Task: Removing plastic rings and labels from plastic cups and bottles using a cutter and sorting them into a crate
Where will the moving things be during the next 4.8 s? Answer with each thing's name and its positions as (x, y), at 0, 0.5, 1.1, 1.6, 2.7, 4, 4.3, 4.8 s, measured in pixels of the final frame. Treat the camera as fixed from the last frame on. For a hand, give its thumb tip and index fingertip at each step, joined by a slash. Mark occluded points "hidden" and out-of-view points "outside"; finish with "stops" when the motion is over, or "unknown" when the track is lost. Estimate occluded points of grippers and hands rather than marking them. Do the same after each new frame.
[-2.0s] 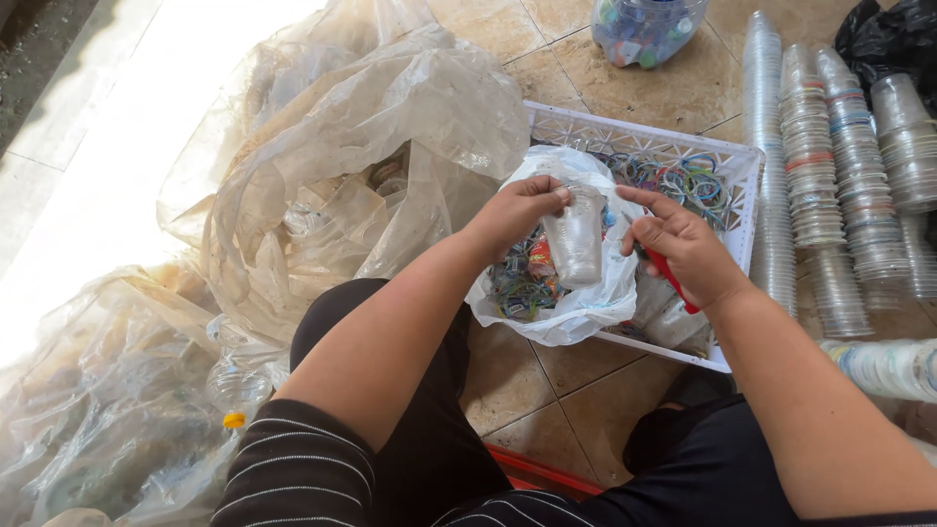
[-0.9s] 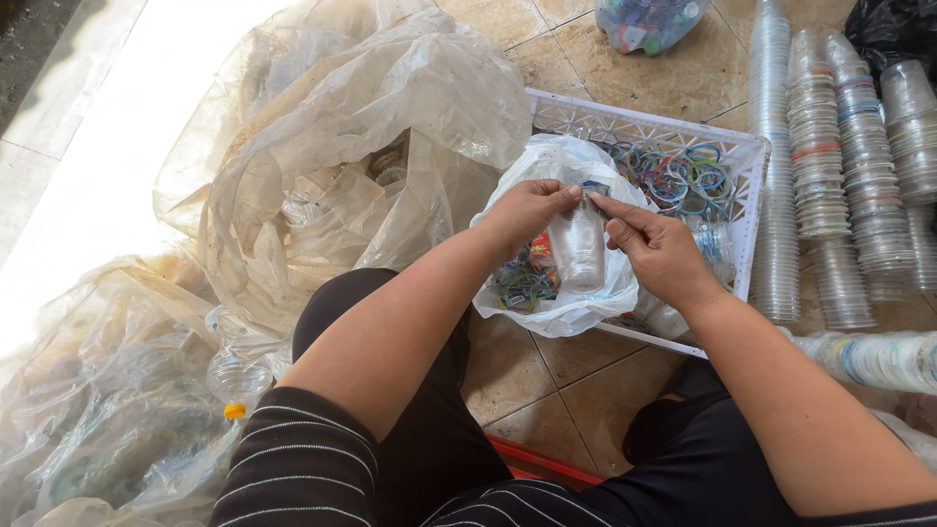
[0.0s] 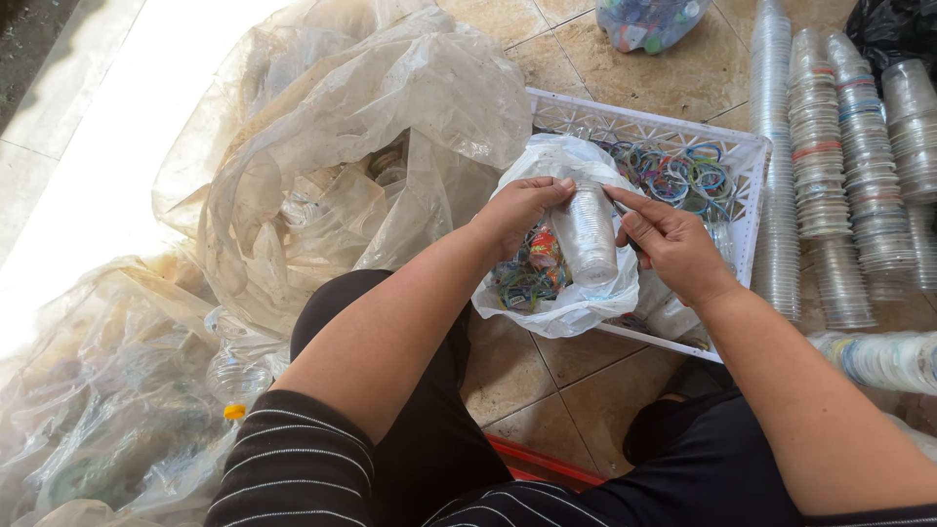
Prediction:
red-handled cutter: (644, 243) (667, 258) (664, 279) (666, 272) (612, 239) stops
clear plastic cup: (587, 234) (592, 216) (592, 206) (605, 199) (566, 251) (561, 256) stops
left hand: (569, 178)/(571, 196) (560, 164)/(567, 178) (564, 167)/(567, 177) (580, 183)/(568, 162) (574, 210)/(576, 209) (565, 209)/(570, 212) stops
right hand: (629, 214)/(617, 190) (651, 198)/(640, 179) (634, 210)/(627, 204) (627, 224)/(640, 204) (603, 238)/(596, 198) (599, 248)/(593, 210) stops

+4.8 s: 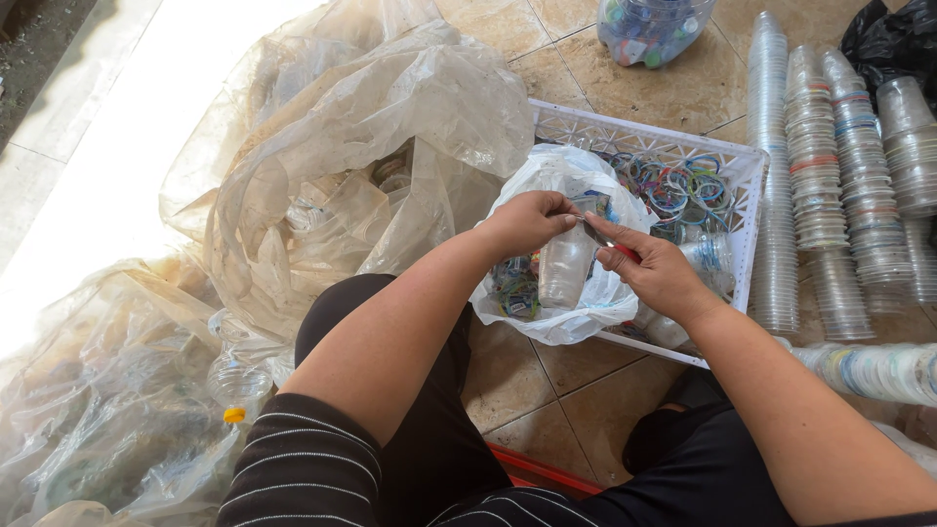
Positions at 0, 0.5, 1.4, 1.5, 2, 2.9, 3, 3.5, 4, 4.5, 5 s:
red-handled cutter: (619, 249) (615, 249) (658, 262) (659, 277) (629, 241) (648, 240) (671, 264) (668, 280) (629, 244) stops
clear plastic cup: (565, 265) (563, 267) (569, 248) (570, 247) (575, 255) (581, 256) (583, 254) (586, 245) (572, 260) (563, 260) (564, 261)
left hand: (571, 218)/(575, 222) (571, 220)/(575, 223) (564, 210)/(570, 210) (565, 208)/(571, 208) (573, 214)/(580, 217) (575, 216)/(583, 217) (575, 216)/(583, 218) (570, 204)/(581, 202) (584, 215)/(583, 216) stops
right hand: (598, 251)/(592, 218) (593, 248)/(585, 216) (640, 224)/(631, 198) (632, 223)/(625, 193) (610, 238)/(600, 208) (627, 219)/(621, 196) (651, 214)/(644, 191) (637, 223)/(622, 201) (620, 239)/(604, 216) (608, 249)/(595, 214) (611, 247)/(596, 216)

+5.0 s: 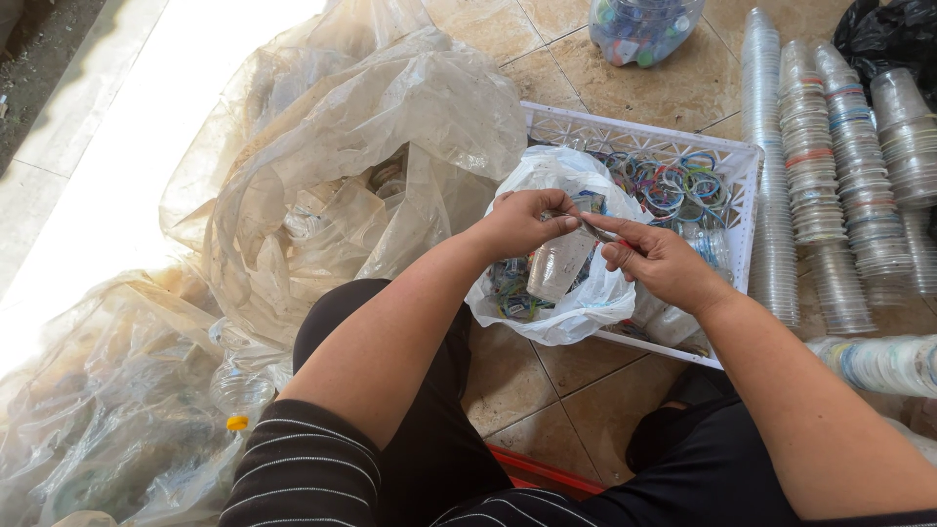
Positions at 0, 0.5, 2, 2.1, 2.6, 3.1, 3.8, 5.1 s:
red-handled cutter: (618, 243) (616, 243) (622, 242) (620, 241) (621, 236) (632, 225) (663, 274) (669, 298)
clear plastic cup: (559, 262) (559, 261) (567, 256) (566, 257) (566, 256) (576, 248) (564, 177) (632, 211)
left hand: (573, 218)/(574, 219) (572, 216)/(573, 217) (571, 213)/(575, 218) (571, 213)/(575, 217) (574, 211)/(576, 214) (577, 209)/(578, 211) (529, 152)/(533, 152) (594, 192)/(595, 191)
right hand: (605, 247)/(589, 216) (596, 248)/(586, 211) (609, 237)/(596, 204) (607, 237)/(595, 206) (605, 232)/(594, 208) (619, 215)/(613, 194) (634, 221)/(617, 212) (653, 232)/(668, 225)

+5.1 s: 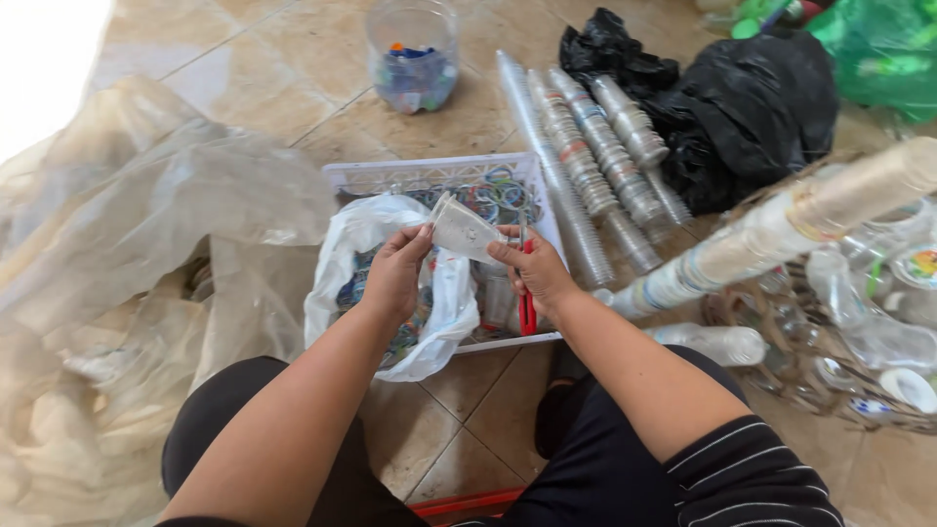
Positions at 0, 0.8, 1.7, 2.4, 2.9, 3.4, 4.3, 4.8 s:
red-handled cutter: (526, 293) (631, 247) (638, 285) (610, 253) (529, 263) (576, 236) (565, 266) (551, 263)
clear plastic cup: (467, 233) (601, 270) (602, 281) (607, 281) hidden hidden hidden hidden
clear plastic cup: hidden (537, 279) (537, 279) (537, 279) (539, 295) (518, 243) (470, 235) (464, 234)
left hand: (429, 228)/(431, 227) (462, 235)/(453, 225) (466, 239)/(464, 230) (455, 229)/(453, 218) (454, 231)/(455, 221) (460, 240)/(459, 229) (451, 267)/(423, 240) (445, 248)/(428, 230)
right hand: (489, 245)/(501, 233) (612, 267)/(630, 245) (615, 284)/(620, 280) (607, 262)/(615, 252) (523, 271)/(529, 269) (549, 238)/(549, 232) (532, 220)/(536, 216) (521, 219)/(524, 218)

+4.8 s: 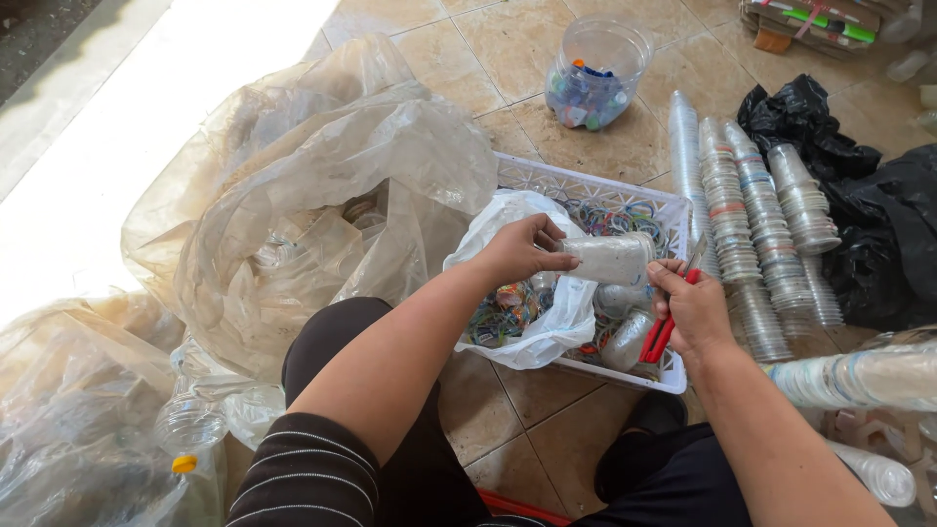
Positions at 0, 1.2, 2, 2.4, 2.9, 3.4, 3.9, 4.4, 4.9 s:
red-handled cutter: (668, 319) (659, 320) (618, 302) (601, 284) (599, 280) stops
clear plastic cup: (608, 259) (610, 249) (583, 240) (567, 253) stops
left hand: (573, 264)/(560, 242) (575, 272)/(588, 210) (581, 268)/(593, 196) (575, 266)/(594, 212) (569, 271)/(576, 226) (573, 271)/(572, 223) (574, 273)/(563, 223) stops
right hand: (654, 266)/(657, 266) (642, 270)/(643, 269) (603, 275)/(603, 251) (588, 279)/(588, 252) stops

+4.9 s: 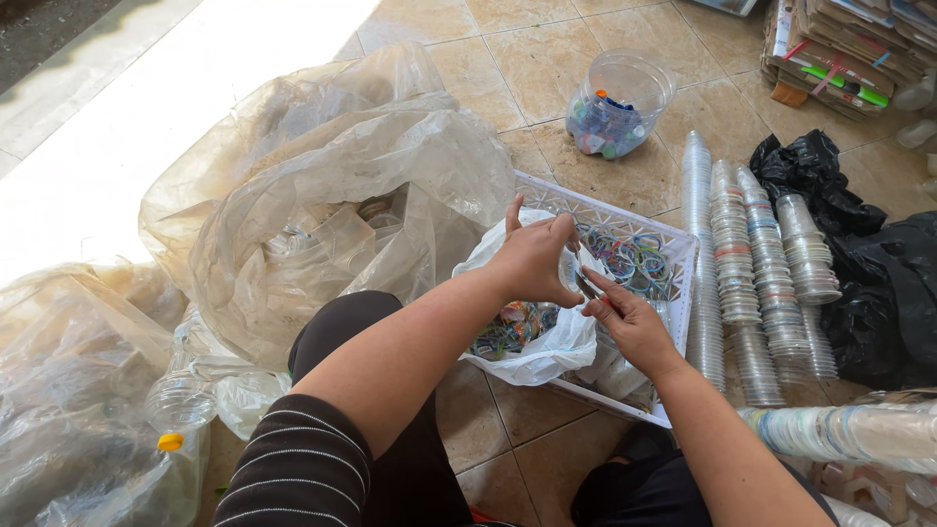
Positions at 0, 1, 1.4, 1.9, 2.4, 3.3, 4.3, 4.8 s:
red-handled cutter: (597, 296) (604, 289) (634, 287) (618, 337) (589, 303) (588, 290) (594, 318) (590, 302)
clear plastic cup: (567, 269) (565, 269) (552, 287) (546, 258) (558, 259) (558, 262) (569, 285) (571, 275)
left hand: (578, 297)/(570, 242) (575, 274)/(573, 267) (578, 275)/(566, 264) (544, 257)/(544, 242) (562, 280)/(555, 273) (572, 282)/(558, 279) (580, 294)/(566, 290) (584, 293)/(568, 294)
right hand: (590, 304)/(585, 270) (595, 288)/(590, 269) (629, 273)/(623, 256) (602, 296)/(586, 287) (588, 305)/(585, 275) (583, 298)/(579, 269) (591, 306)/(593, 273) (586, 304)/(581, 277)

